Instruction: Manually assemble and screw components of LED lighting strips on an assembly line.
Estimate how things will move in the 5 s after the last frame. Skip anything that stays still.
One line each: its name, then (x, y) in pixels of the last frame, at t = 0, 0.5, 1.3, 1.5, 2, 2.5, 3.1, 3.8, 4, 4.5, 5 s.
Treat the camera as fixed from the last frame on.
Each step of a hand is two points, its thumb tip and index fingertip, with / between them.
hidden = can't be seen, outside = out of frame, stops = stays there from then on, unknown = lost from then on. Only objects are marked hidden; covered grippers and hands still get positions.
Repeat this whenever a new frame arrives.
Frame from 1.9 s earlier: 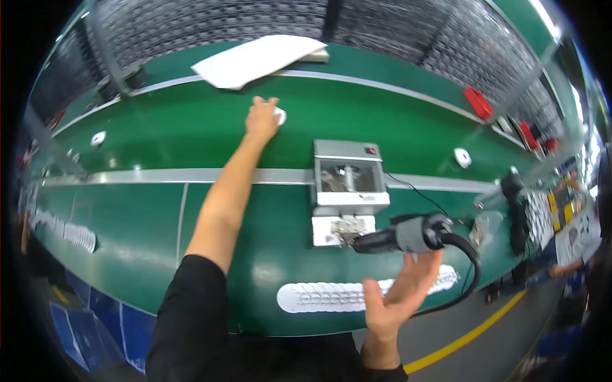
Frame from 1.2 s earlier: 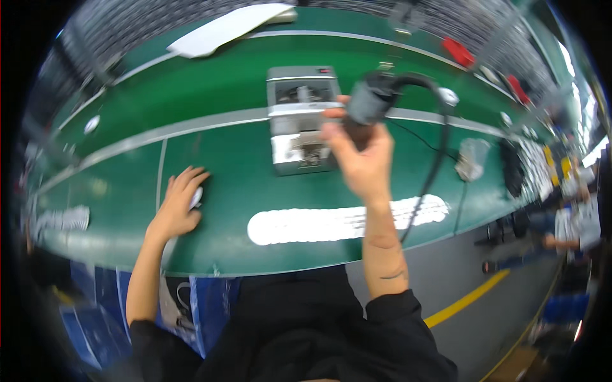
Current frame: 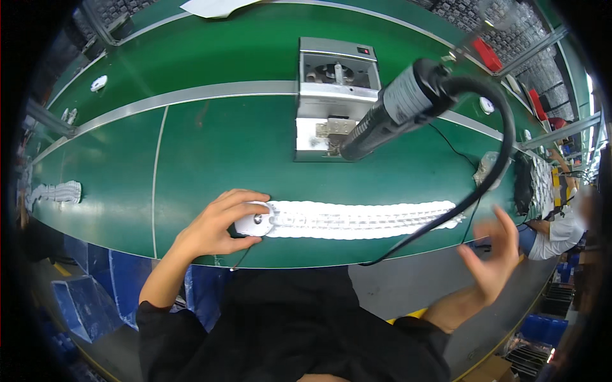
black electric screwdriver: (400, 107) (400, 107) (400, 107) (400, 107) (405, 117) (404, 84) (351, 159) (337, 169) (376, 138) (385, 76) (361, 156)
round white LED module with wire: (254, 220) (277, 215) (289, 213) (293, 211) (297, 210) (299, 209) stops
left hand: (257, 240)/(265, 212) (290, 231)/(297, 186) (293, 232)/(302, 215) (296, 233)/(307, 217) (298, 230)/(311, 217) (301, 231)/(311, 217) (303, 229)/(312, 218) stops
right hand: (463, 253)/(488, 213) (450, 214)/(446, 192) (349, 290)/(370, 247) (358, 244)/(413, 189) (380, 131)/(405, 81) (391, 80)/(407, 46) (349, 175)/(383, 123) (312, 194)/(328, 153) (381, 144)/(414, 89) (373, 77)/(384, 49) (369, 165)/(397, 115)

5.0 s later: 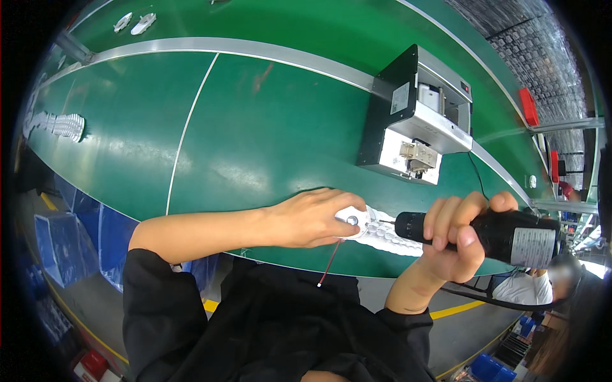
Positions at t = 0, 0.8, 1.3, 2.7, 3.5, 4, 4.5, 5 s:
black electric screwdriver: (483, 234) (449, 262) (489, 266) (492, 264) (506, 257) (519, 222) (508, 162) (464, 233)
round white LED module with wire: (352, 222) (354, 222) (345, 218) (496, 106) stops
round white LED module with wire: outside outside outside (298, 19) (388, 233) (384, 230) (369, 228) (365, 226)
left hand: (342, 237)/(355, 230) (343, 237)/(356, 231) (329, 235)/(358, 223) (306, 29)/(280, 14) (336, 241)/(359, 238) (339, 239)/(362, 235) (341, 243)/(361, 238) (344, 241)/(361, 238)
right hand: (469, 230)/(502, 192) (408, 251)/(446, 225) (469, 276)/(514, 222) (453, 260)/(494, 230) (479, 254)/(510, 219) (516, 216)/(540, 176) (483, 142)/(501, 124) (424, 226)/(457, 198)

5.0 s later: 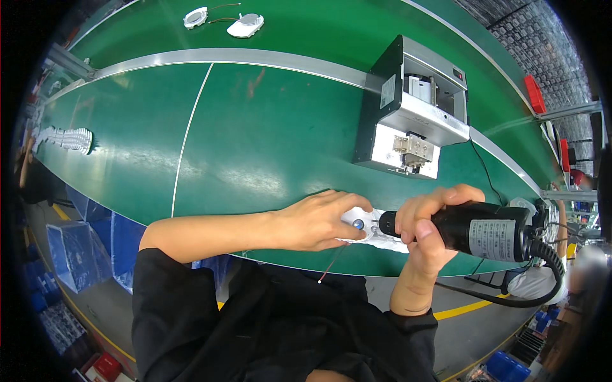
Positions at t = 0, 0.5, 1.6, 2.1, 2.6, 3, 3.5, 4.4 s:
black electric screwdriver: (459, 228) (490, 214) (443, 282) (505, 254) (494, 243) (494, 253) (486, 251) (496, 248)
round white LED module with wire: (357, 224) (358, 227) (356, 229) (327, 149) (387, 2) (406, 11) stops
round white LED module with wire: (246, 26) (246, 26) (246, 26) (246, 26) (246, 26) (290, 1) (200, 95) (307, 184)
round white LED module with wire: (196, 17) (196, 17) (196, 17) (196, 17) (196, 17) outside (176, 76) (170, 92)
left hand: (345, 241)/(361, 237) (345, 242)/(363, 237) (342, 243)/(364, 238) (303, 167)/(328, 144) (370, 48)/(370, 18) (293, 34)/(277, 15) (216, 111)/(201, 83) (288, 203)/(292, 179)
right hand: (417, 222)/(452, 191) (468, 210)/(506, 173) (395, 266)/(433, 252) (492, 264)/(530, 224) (462, 245)/(496, 219) (456, 257)/(494, 228) (451, 253)/(485, 221) (458, 250)/(486, 209)

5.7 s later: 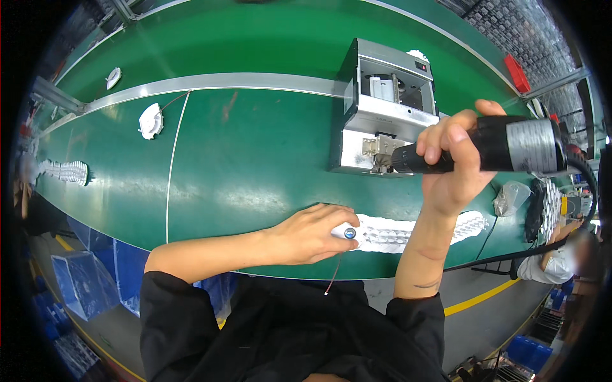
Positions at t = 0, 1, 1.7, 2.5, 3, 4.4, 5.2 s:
black electric screwdriver: (483, 145) (436, 238) (465, 116) (437, 263) (466, 262) (475, 243) (489, 233)
round white LED module with wire: (346, 232) (351, 231) (351, 230) (357, 232) (348, 230) (326, 43) (326, 43)
round white LED module with wire: (114, 77) (114, 77) (114, 77) (114, 77) (114, 77) (257, 183) (354, 238)
left hand: (342, 251)/(355, 245) (341, 252)/(355, 245) (339, 250)/(355, 245) (342, 251)/(353, 246) (330, 250)/(352, 236) (301, 147)/(303, 142) (336, 249)/(350, 246)
right hand: (459, 131)/(481, 97) (381, 235)/(413, 207) (435, 115)/(450, 81) (393, 260)/(429, 235) (441, 270)/(486, 209) (453, 252)/(486, 201) (445, 239)/(475, 189)

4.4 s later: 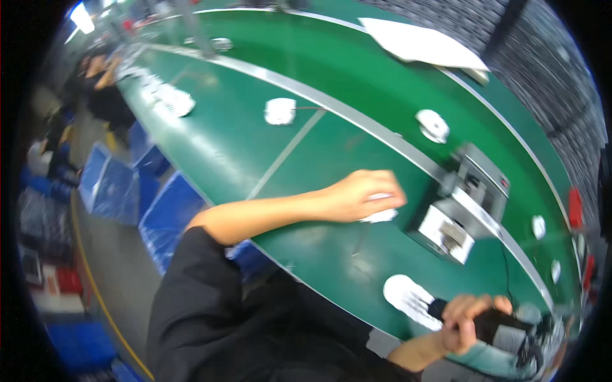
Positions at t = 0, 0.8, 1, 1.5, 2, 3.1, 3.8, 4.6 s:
black electric screwdriver: (483, 323) (496, 317) (492, 317) (494, 314) (515, 277) (473, 299) (506, 276) (465, 313)
round white LED module with wire: (380, 207) (405, 287) (405, 291) (413, 288) (413, 287) (399, 274) (400, 274) (395, 271)
left hand: (397, 201)/(398, 198) (373, 292)/(387, 294) (375, 298)/(391, 300) (376, 297)/(397, 301) (384, 301)/(394, 300) (379, 300)/(389, 299) stops
right hand: (465, 323)/(503, 294) (465, 309)/(499, 281) (464, 309)/(499, 280) (467, 309)/(502, 282) (507, 266)/(535, 237) (448, 289)/(479, 273) (497, 263)/(529, 239) (442, 304)/(474, 289)

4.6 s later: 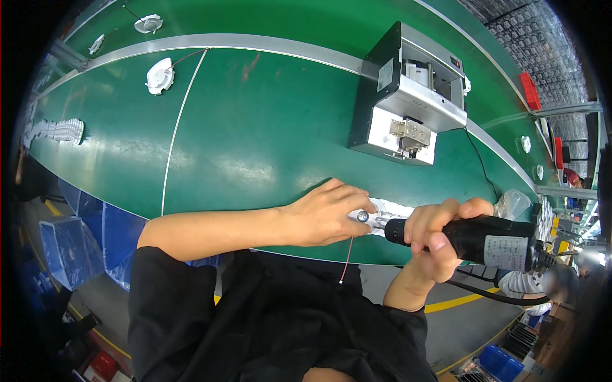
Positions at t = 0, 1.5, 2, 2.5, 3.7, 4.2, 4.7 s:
black electric screwdriver: (467, 240) (460, 236) (455, 235) (492, 237) (503, 228) (514, 204) (501, 127)
round white LED module with wire: (361, 217) (441, 44) stops
round white LED module with wire: (148, 24) (148, 24) (148, 24) (174, 17) (366, 217) (365, 217) (355, 216)
left hand: (353, 235)/(365, 232) (203, 18)/outside (195, 32)/outside (196, 38)/(225, 14) (362, 241)/(371, 230) (358, 234)/(369, 229) (350, 232)/(359, 227)
right hand: (435, 235)/(469, 206) (469, 238)/(512, 200) (472, 240)/(499, 207) (464, 232)/(506, 200) (468, 222)/(498, 184) (491, 193)/(520, 148) (473, 112)/(493, 88)

